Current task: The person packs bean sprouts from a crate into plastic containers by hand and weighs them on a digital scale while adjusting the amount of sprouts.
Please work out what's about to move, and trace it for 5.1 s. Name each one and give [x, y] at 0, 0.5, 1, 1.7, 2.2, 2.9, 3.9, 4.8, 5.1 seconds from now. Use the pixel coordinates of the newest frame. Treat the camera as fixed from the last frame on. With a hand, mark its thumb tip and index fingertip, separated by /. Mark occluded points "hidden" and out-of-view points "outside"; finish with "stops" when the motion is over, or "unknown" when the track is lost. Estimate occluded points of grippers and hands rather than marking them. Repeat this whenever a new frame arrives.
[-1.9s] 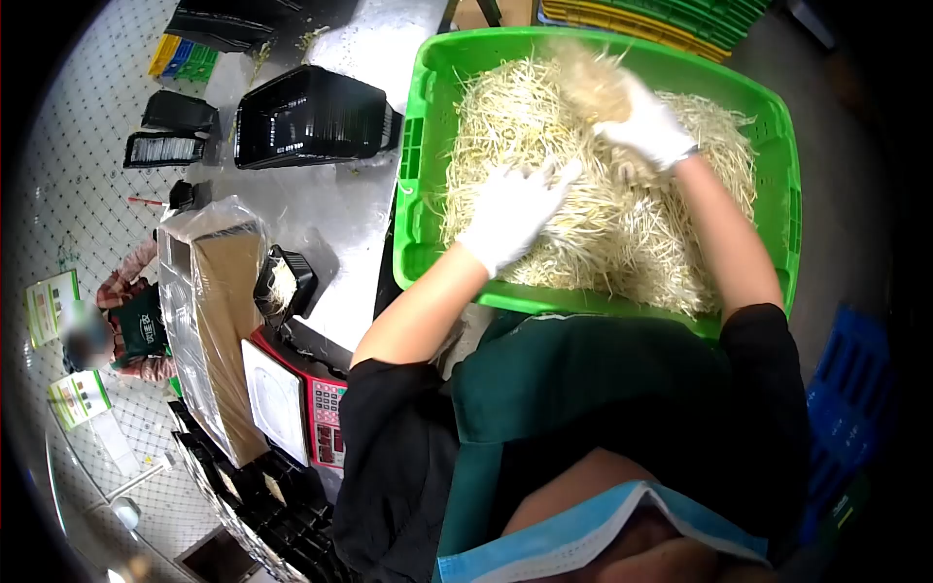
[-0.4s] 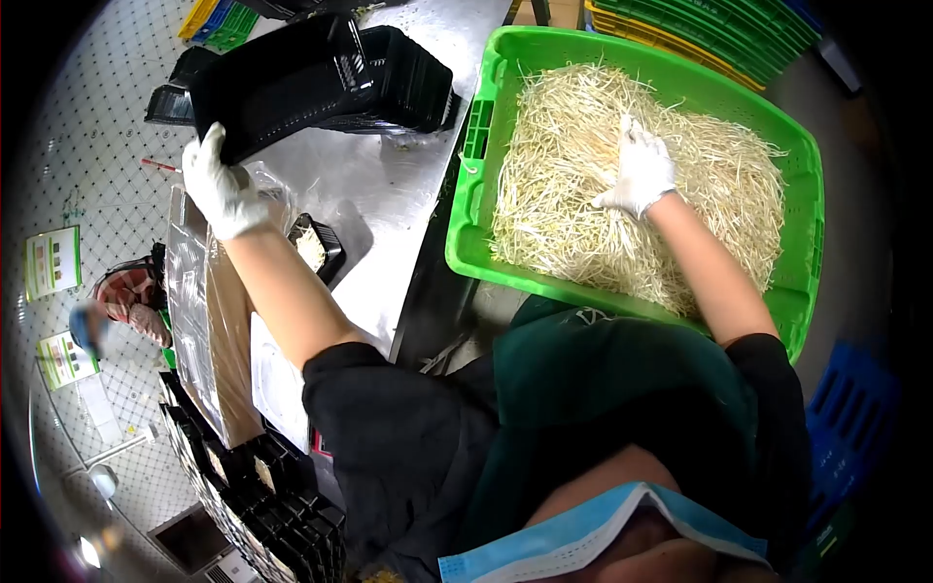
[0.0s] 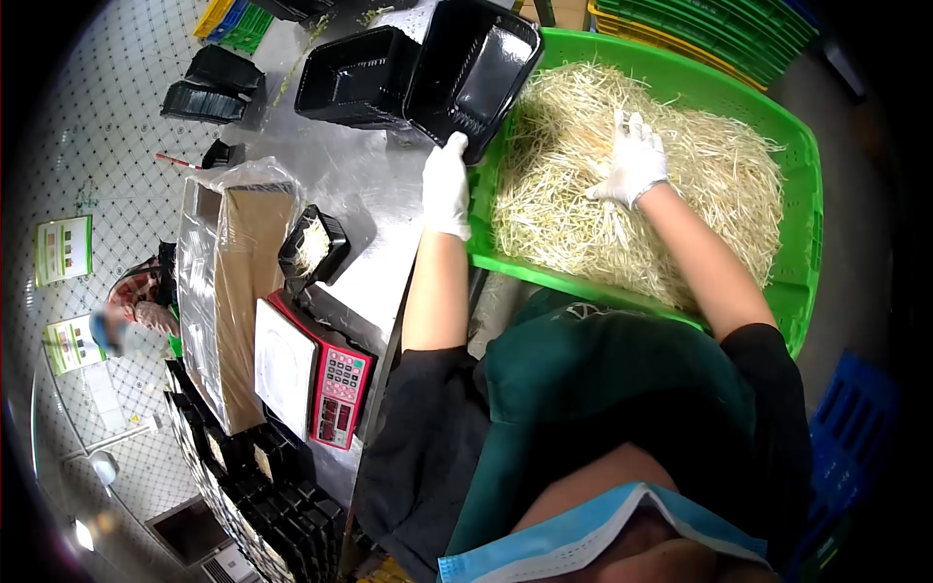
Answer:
black plastic tray: [472, 76] [494, 148] [455, 228] [592, 195] [274, 339] [271, 383] [279, 368] [275, 379] [275, 383]
bunch of bean sprouts: [601, 153] [613, 164] [622, 190] [631, 118] [255, 355] [247, 385] [268, 360] [262, 376] [255, 399]
left hand: [461, 136]/[468, 141] [433, 179]/[432, 165] [403, 276]/[392, 235] [555, 218]/[529, 165] [270, 382]/[254, 360] [248, 384]/[228, 382] [275, 370]/[268, 363] [278, 383]/[260, 378] [252, 422]/[241, 420]
right hand: [598, 191]/[626, 110] [605, 189]/[625, 124] [619, 203]/[627, 148] [571, 163]/[554, 149] [265, 379]/[245, 371] [278, 399]/[248, 398] [269, 328]/[255, 331] [328, 310]/[333, 306] [273, 266]/[268, 260]

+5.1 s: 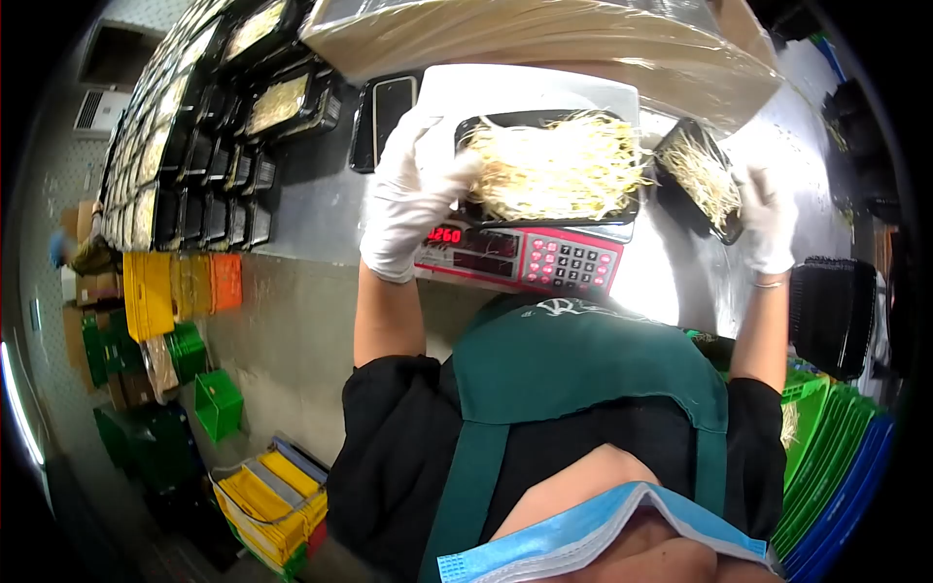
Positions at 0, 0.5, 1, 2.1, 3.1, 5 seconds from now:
left hand: [478, 158]/[449, 110] [558, 194]/[539, 144] [567, 189]/[567, 160] [482, 150]/[476, 109] [525, 167]/[522, 123] [500, 116]/[496, 88]
right hand: [734, 177]/[736, 165] [564, 159]/[580, 87] [604, 198]/[591, 135] [591, 160]/[572, 101] [728, 204]/[731, 179] [652, 115]/[648, 100]

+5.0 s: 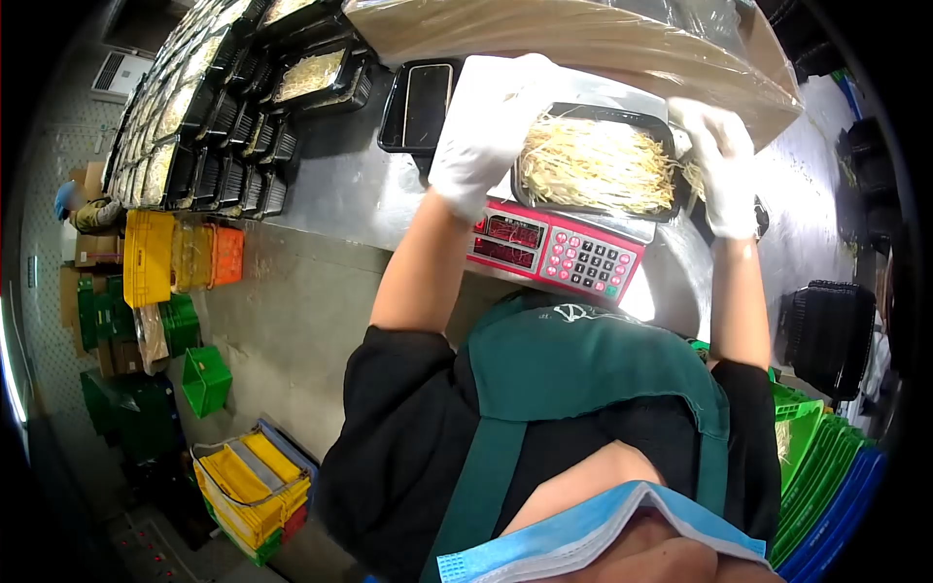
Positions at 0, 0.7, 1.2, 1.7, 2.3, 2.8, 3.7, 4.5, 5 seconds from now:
black plastic tray: [598, 162] [577, 158] [582, 162] [476, 168] [293, 68] hidden hidden hidden hidden
bunch of bean sprouts: [598, 163] [577, 159] [582, 163] [474, 168] [287, 65] hidden hidden hidden hidden
clear plastic lid: [601, 152] [577, 152] [581, 160] [470, 166] [287, 63] hidden hidden hidden hidden
left hand: [552, 103]/[550, 78] [535, 101]/[533, 74] [532, 113]/[526, 85] [428, 209]/[455, 204] [328, 93]/[315, 70] [706, 310]/[707, 301] [689, 499]/[691, 510] [668, 521]/[685, 538] [658, 521]/[675, 525]
right hand: [687, 124]/[683, 111] [620, 134]/[630, 106] [624, 145]/[639, 110] [578, 109]/[559, 85] [740, 210]/[745, 190] [724, 463]/[740, 456] [639, 547]/[681, 529] [646, 551]/[676, 532] [657, 541]/[670, 533]

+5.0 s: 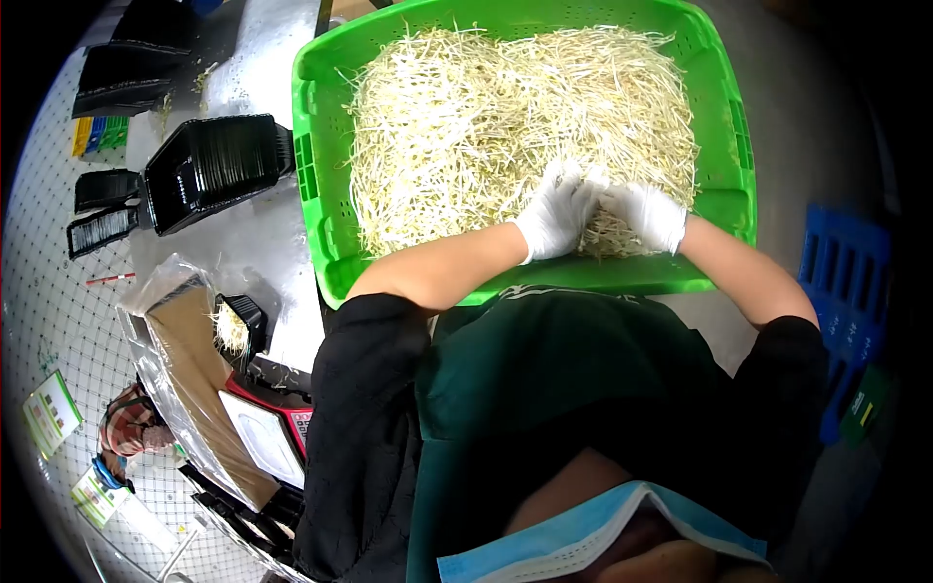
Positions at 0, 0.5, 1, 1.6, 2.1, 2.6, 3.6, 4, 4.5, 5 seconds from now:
left hand: [578, 235]/[589, 188] [420, 154]/[417, 118] [442, 132]/[424, 88] [443, 151]/[399, 100] [430, 143]/[421, 92] [425, 201]/[410, 130] [412, 160]/[398, 129] [437, 181]/[408, 128] [465, 208]/[484, 175] [477, 161]/[426, 106]
right hand: [616, 222]/[599, 200] [522, 121]/[507, 96] [478, 119]/[461, 87] [473, 167]/[447, 97] [534, 120]/[498, 67] [527, 175]/[498, 122] [460, 144]/[432, 76] [543, 160]/[522, 89] [456, 107]/[444, 44] [446, 113]/[464, 95]

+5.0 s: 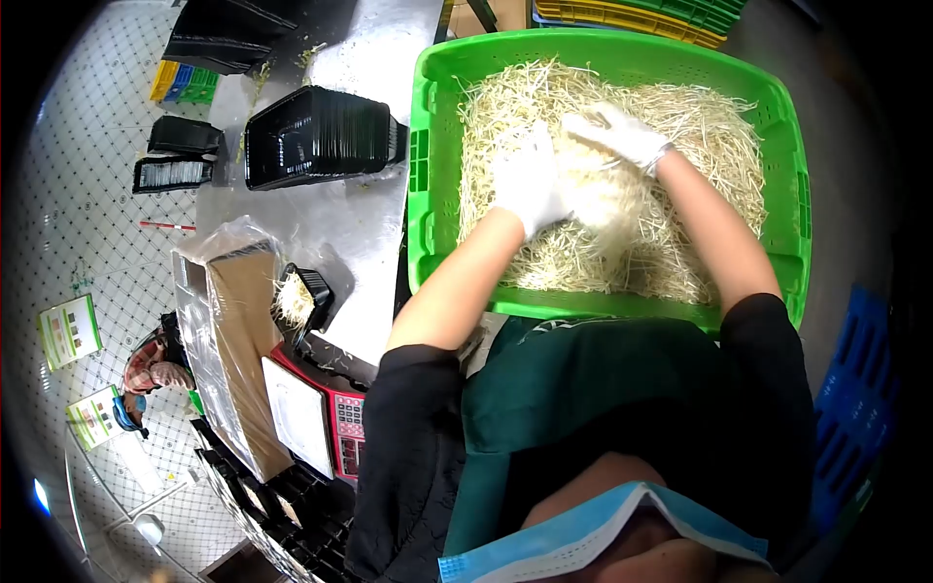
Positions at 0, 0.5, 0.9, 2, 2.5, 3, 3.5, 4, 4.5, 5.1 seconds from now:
black plastic tray: [281, 138] [281, 138] [281, 138] [281, 138] [281, 138] [269, 145] [377, 271] [446, 282] [314, 349] [296, 419]
bunch of bean sprouts: hidden [578, 163] [570, 164] [521, 194] [543, 176] [548, 181] [582, 179] [608, 179] [284, 385] [279, 428]
left hand: [583, 192]/[545, 132] [567, 183]/[524, 120] [550, 180]/[531, 123] [582, 270]/[583, 252] [253, 154]/[234, 147] [220, 172]/[211, 174] [322, 307]/[313, 283] [384, 312]/[382, 277] [328, 371]/[282, 359] [296, 443]/[290, 440]
right hand: [565, 142]/[576, 129] [604, 200]/[594, 106] [596, 194]/[577, 115] [526, 222]/[528, 116] [540, 195]/[557, 107] [546, 199]/[556, 132] [572, 176]/[574, 111] [596, 172]/[570, 106] [300, 363]/[281, 355] [291, 454]/[280, 445]

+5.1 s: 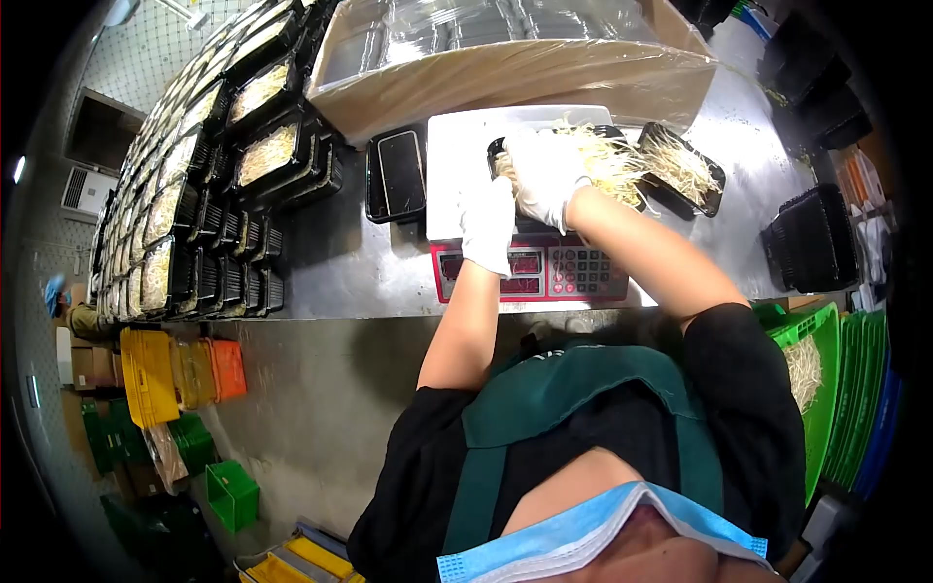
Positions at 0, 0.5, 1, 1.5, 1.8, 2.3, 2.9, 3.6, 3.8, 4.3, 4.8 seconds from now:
bunch of bean sprouts: [586, 166] [591, 170] [591, 173] [583, 175] [583, 175] [583, 175] [592, 163] [609, 149] [609, 149] [575, 162] [583, 159]
left hand: [506, 174]/[484, 153] [592, 165]/[584, 140] [589, 180]/[580, 149] [574, 225]/[569, 188] [559, 285]/[570, 267] [561, 193]/[562, 176] [599, 198]/[597, 164] [591, 208]/[573, 162] [520, 192]/[482, 133] [593, 204]/[586, 156] [590, 209]/[542, 119]
right hand: [507, 174]/[512, 150] [629, 188]/[593, 136] [659, 139]/[650, 134] [701, 215]/[693, 182] [651, 275]/[654, 261] [683, 139]/[677, 109] [584, 188]/[571, 142] [719, 152]/[714, 146] [731, 176]/[730, 160] [584, 182]/[572, 153] [605, 13]/[612, 16]

